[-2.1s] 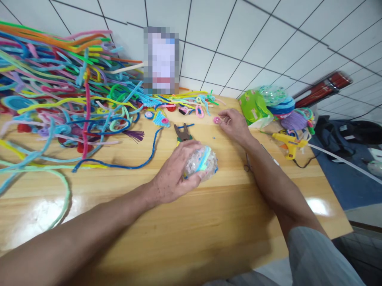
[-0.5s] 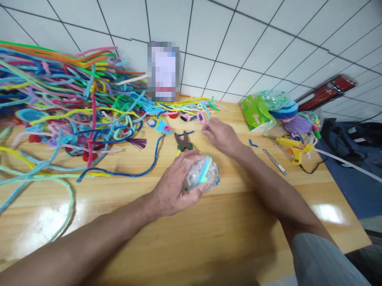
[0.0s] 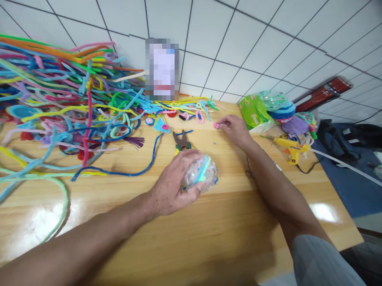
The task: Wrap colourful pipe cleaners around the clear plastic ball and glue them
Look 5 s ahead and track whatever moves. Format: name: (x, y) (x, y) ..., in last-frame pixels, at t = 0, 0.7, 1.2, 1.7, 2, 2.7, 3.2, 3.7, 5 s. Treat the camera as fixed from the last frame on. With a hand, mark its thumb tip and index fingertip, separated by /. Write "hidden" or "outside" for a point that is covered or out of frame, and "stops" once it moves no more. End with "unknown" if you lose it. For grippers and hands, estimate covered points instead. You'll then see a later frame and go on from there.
small metal scissors: (248, 169) (248, 169) (248, 169) (248, 169) (248, 169) (241, 170) (212, 182) stops
left hand: (200, 185)/(205, 158) (201, 185)/(205, 159) (198, 179)/(201, 155) (200, 176)/(200, 154) (198, 175)/(200, 154) (202, 177)/(200, 153) stops
right hand: (218, 125)/(217, 126) (216, 132)/(214, 125) (212, 176)/(209, 171) (225, 164)/(223, 157) (249, 160)/(251, 163) (239, 168)/(240, 168) (215, 182)/(211, 183) (216, 180)/(209, 185) (214, 180)/(206, 183)

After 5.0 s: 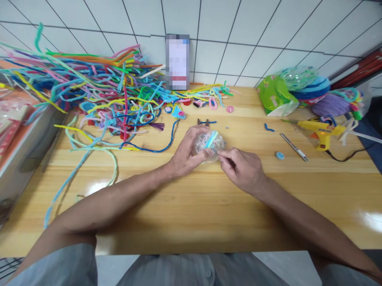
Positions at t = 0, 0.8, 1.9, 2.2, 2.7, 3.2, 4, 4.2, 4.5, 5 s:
small metal scissors: (220, 156) (220, 156) (218, 156) (218, 157) (243, 142) (246, 147) stops
right hand: (222, 155)/(215, 158) (222, 156)/(216, 157) (220, 156)/(217, 159) (221, 157)/(215, 159) (243, 143)/(242, 141) (244, 147)/(242, 145) (239, 152)/(238, 152) (238, 153)/(237, 152) (238, 153)/(237, 154) (239, 156)/(238, 153)

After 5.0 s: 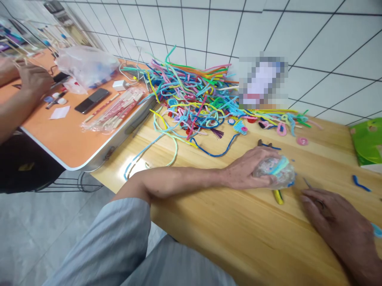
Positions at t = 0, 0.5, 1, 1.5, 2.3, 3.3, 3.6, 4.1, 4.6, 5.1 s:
small metal scissors: (314, 194) (313, 194) (307, 191) (305, 190) hidden (324, 201) stops
left hand: (274, 182)/(282, 159) (278, 181)/(285, 157) (276, 182)/(279, 157) (274, 180)/(277, 157) (273, 180)/(277, 158) (270, 178)/(276, 157) (270, 178)/(273, 155) (271, 178)/(274, 156) (266, 172)/(269, 145) (166, 143)/(163, 143)
right hand: (303, 199)/(302, 195) (298, 193)/(295, 192) (297, 192)/(292, 190) (297, 191)/(291, 190) (275, 196)/(293, 178) (257, 183)/(288, 162) (257, 182)/(290, 161) (257, 182)/(290, 158) (256, 182)/(290, 159) (266, 186)/(313, 163)

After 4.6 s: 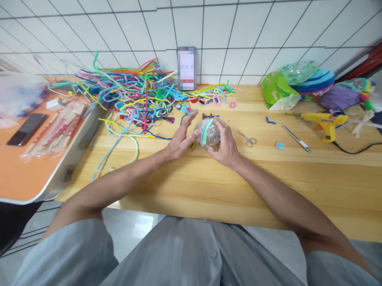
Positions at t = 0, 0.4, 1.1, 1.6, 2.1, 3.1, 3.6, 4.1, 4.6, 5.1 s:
long light blue pipe cleaner: (111, 149) (111, 149) (105, 146) (119, 123) (190, 126) (236, 130) (244, 135) (248, 134) (265, 117) (237, 73)
left hand: (198, 133)/(199, 113) (120, 141)/(119, 143) (100, 148)/(95, 150) (118, 103)/(114, 111) (197, 136)/(183, 134) (211, 164)/(198, 174) (221, 172)/(207, 185) (229, 152)/(228, 162) (228, 158)/(225, 162) (209, 141)/(205, 121)
right hand: (206, 145)/(214, 118) (208, 144)/(221, 114) (208, 145)/(217, 119) (205, 139)/(202, 138) (181, 110)/(189, 124) (273, 68)/(263, 93) (275, 79)/(266, 95) (229, 143)/(230, 148) (219, 145)/(224, 149) (212, 120)/(218, 122)

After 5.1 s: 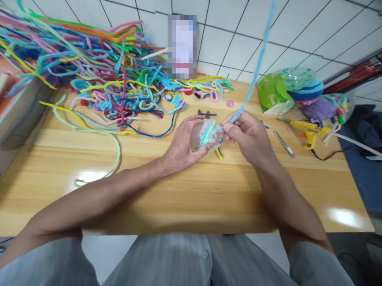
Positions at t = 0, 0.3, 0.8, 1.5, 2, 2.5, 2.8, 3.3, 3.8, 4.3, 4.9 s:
long light blue pipe cleaner: (258, 68) (241, 94) (244, 85) (247, 75) (250, 75) (246, 74) (235, 78) (232, 89) (232, 89) (232, 97) (226, 111)
left hand: (209, 146)/(206, 123) (208, 146)/(206, 123) (208, 147)/(206, 124) (209, 147)/(206, 124) (209, 147)/(206, 124) (209, 147)/(207, 124) (209, 147)/(207, 124) (210, 147)/(207, 124) (211, 148)/(208, 124) (211, 148)/(207, 124) (210, 134)/(205, 124)
right hand: (219, 124)/(224, 126) (215, 126)/(220, 127) (215, 126)/(220, 128) (218, 126)/(221, 129) (217, 126)/(222, 127) (212, 134)/(217, 133) (212, 134)/(215, 134) (211, 135)/(216, 134) (211, 134)/(215, 135) (212, 134)/(216, 132) (211, 130)/(220, 134)

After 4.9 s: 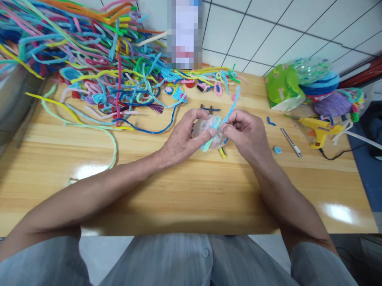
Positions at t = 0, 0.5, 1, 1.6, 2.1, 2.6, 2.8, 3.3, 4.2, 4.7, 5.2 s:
long light blue pipe cleaner: (233, 106) (244, 99) (249, 103) (243, 98) (248, 100) (250, 98) (250, 100) (255, 97) (252, 96) (254, 98) (250, 96)
left hand: (214, 131)/(209, 121) (216, 133)/(209, 122) (215, 137)/(210, 124) (215, 144)/(215, 123) (213, 141)/(215, 124) (213, 145)/(214, 124) (215, 146)/(214, 125) (218, 144)/(213, 128) (216, 146)/(216, 123) (215, 151)/(219, 126) (216, 146)/(215, 123)
right hand: (216, 127)/(226, 132) (219, 124)/(223, 126) (217, 128)/(223, 127) (218, 133)/(224, 128) (215, 132)/(223, 128) (215, 133)/(222, 129) (216, 133)/(224, 130) (214, 135)/(222, 131) (215, 136)/(220, 131) (214, 139)/(222, 132) (217, 138)/(223, 133)

